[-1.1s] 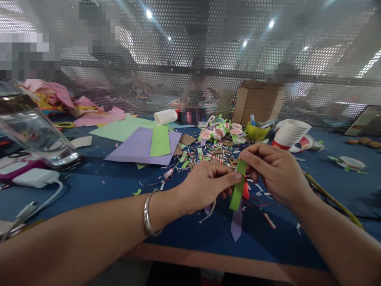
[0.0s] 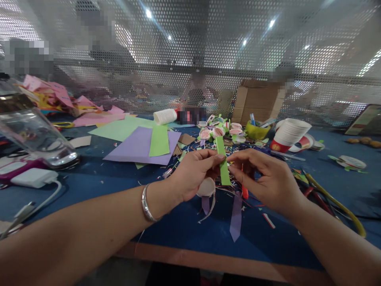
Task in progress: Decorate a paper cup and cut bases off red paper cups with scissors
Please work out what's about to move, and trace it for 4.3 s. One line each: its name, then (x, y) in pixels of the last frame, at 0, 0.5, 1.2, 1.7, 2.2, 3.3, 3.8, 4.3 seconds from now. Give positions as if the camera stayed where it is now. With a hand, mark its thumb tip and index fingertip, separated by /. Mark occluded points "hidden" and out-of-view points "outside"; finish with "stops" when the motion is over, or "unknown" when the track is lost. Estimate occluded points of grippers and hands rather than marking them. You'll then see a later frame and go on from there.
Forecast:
narrow green paper strip: (223, 161) (224, 155) (230, 154) (231, 153) (232, 152) (240, 179) (239, 178) (236, 190)
left hand: (228, 155)/(222, 161) (229, 154)/(224, 161) (227, 165)/(225, 154) (228, 167)/(225, 156) (239, 177)/(227, 163) (248, 212)/(243, 187) (252, 185)/(240, 185) (242, 183)/(234, 186)
right hand: (232, 168)/(227, 163) (223, 168)/(224, 173) (224, 166)/(231, 169) (225, 165)/(234, 171) (226, 165)/(232, 169) (237, 157)/(242, 165) (236, 158)/(242, 167) (234, 157)/(237, 164)

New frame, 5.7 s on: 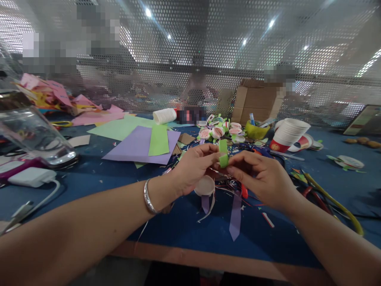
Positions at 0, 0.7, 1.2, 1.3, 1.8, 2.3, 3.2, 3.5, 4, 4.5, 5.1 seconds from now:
narrow green paper strip: (223, 154) (223, 155) (226, 157) (227, 157) (228, 155) (228, 156) (229, 165) (229, 166) (227, 168) (231, 163) (232, 163)
left hand: (228, 154)/(223, 156) (225, 152)/(221, 155) (227, 163)/(225, 160) (228, 163)/(226, 161) (234, 157)/(232, 163) (231, 157)/(225, 169) (236, 165)/(234, 168) (233, 163)/(232, 166) (230, 163)/(230, 166) (235, 170)/(228, 173) (229, 176)/(231, 178)
right hand: (228, 168)/(226, 168) (228, 167)/(227, 169) (229, 165)/(228, 168) (229, 165)/(229, 168) (231, 164)/(233, 168) (231, 164)/(232, 167) (236, 161)/(235, 161) (236, 160)/(236, 161) (235, 160)/(234, 156) (235, 160)/(236, 162) (237, 158)/(239, 160)

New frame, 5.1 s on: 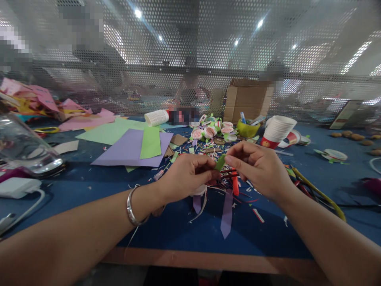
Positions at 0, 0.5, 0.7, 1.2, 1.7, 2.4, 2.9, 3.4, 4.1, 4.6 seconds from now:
narrow green paper strip: (220, 163) (220, 159) (221, 160) (223, 168) (217, 171) (213, 158) (217, 159) (220, 158) (217, 162) (217, 162)
left hand: (218, 175)/(221, 177) (220, 170)/(220, 171) (222, 175)/(221, 175) (221, 180)/(226, 178) (221, 171)/(219, 172) (213, 160)/(213, 162) (218, 161)/(213, 164) (223, 164)/(219, 164) (215, 166)/(214, 168) (213, 169)/(213, 172)
right hand: (224, 157)/(227, 159) (218, 164)/(221, 163) (218, 164)/(222, 164) (224, 159)/(228, 164) (219, 162)/(222, 164) (221, 168)/(218, 167) (220, 163)/(221, 165) (221, 161)/(224, 163) (220, 162)/(222, 165) (220, 164)/(222, 167)

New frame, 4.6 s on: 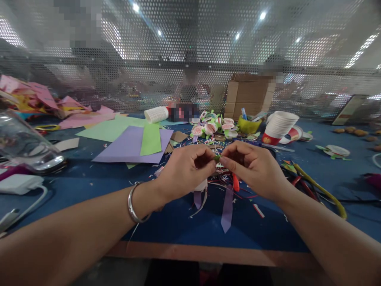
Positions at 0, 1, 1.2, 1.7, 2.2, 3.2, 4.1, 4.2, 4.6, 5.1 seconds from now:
narrow green paper strip: (217, 158) (206, 144) (205, 144) (198, 140) (213, 149) (205, 139) (209, 141) (212, 144) (215, 148) (214, 149)
small metal thread snips: hidden hidden hidden (220, 162) (227, 159) (227, 150) (226, 149) (225, 150) stops
left hand: (213, 165)/(213, 168) (208, 146)/(205, 149) (206, 146)/(204, 147) (198, 140)/(196, 143) (214, 150)/(212, 153) (205, 141)/(203, 143) (209, 142)/(206, 146) (212, 144)/(208, 149) (216, 147)/(212, 153) (215, 149)/(209, 155)
right hand: (220, 160)/(222, 163) (222, 164)/(221, 167) (226, 169)/(222, 172) (224, 162)/(222, 164) (221, 157)/(218, 158) (225, 140)/(224, 159) (223, 144)/(226, 163) (222, 147)/(223, 163) (220, 148)/(219, 163) (219, 150)/(217, 164)

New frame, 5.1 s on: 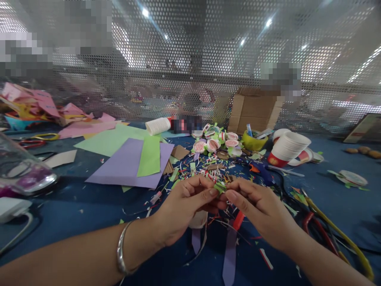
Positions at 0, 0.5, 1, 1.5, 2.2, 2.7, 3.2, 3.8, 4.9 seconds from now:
narrow green paper strip: (220, 188) (220, 190) (219, 191) (215, 192) (215, 195) (215, 197) (216, 202) (220, 199) (216, 190)
small metal thread snips: (229, 188) (228, 188) (228, 189) (227, 190) (226, 195) (226, 196) (234, 194) (234, 188) (233, 188)
left hand: (221, 189)/(214, 194) (222, 190)/(214, 195) (220, 191)/(213, 196) (218, 193)/(212, 197) (213, 196)/(211, 198) (215, 201)/(211, 199) (218, 208)/(214, 205) (223, 204)/(216, 200) (218, 184)/(204, 182)
right hand: (225, 190)/(222, 203) (225, 193)/(224, 205) (227, 194)/(228, 208) (226, 193)/(234, 208) (226, 197)/(236, 214) (227, 198)/(236, 217) (219, 197)/(226, 202) (223, 195)/(227, 204) (226, 194)/(223, 192)

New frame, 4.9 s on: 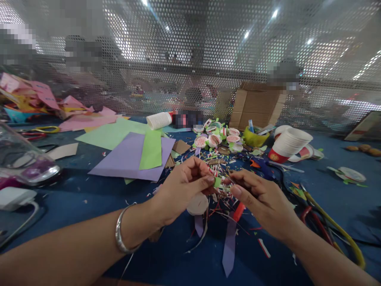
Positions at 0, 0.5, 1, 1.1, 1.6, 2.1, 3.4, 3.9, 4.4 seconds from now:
narrow green paper strip: (217, 182) (219, 181) (220, 182) (221, 183) (220, 183) (220, 184) (222, 188) stops
left hand: (219, 176)/(206, 175) (217, 177)/(202, 180) (218, 179)/(203, 183) (218, 179)/(203, 183) (218, 181)/(202, 184) (218, 180)/(202, 184) (223, 182)/(213, 181) (225, 188)/(216, 179) (224, 184)/(217, 193)
right hand: (228, 186)/(224, 185) (226, 184)/(226, 193) (229, 186)/(228, 200) (229, 186)/(232, 202) (227, 184)/(232, 202) (226, 185)/(233, 204) (221, 192)/(222, 184) (224, 185)/(226, 193) (222, 186)/(222, 193)

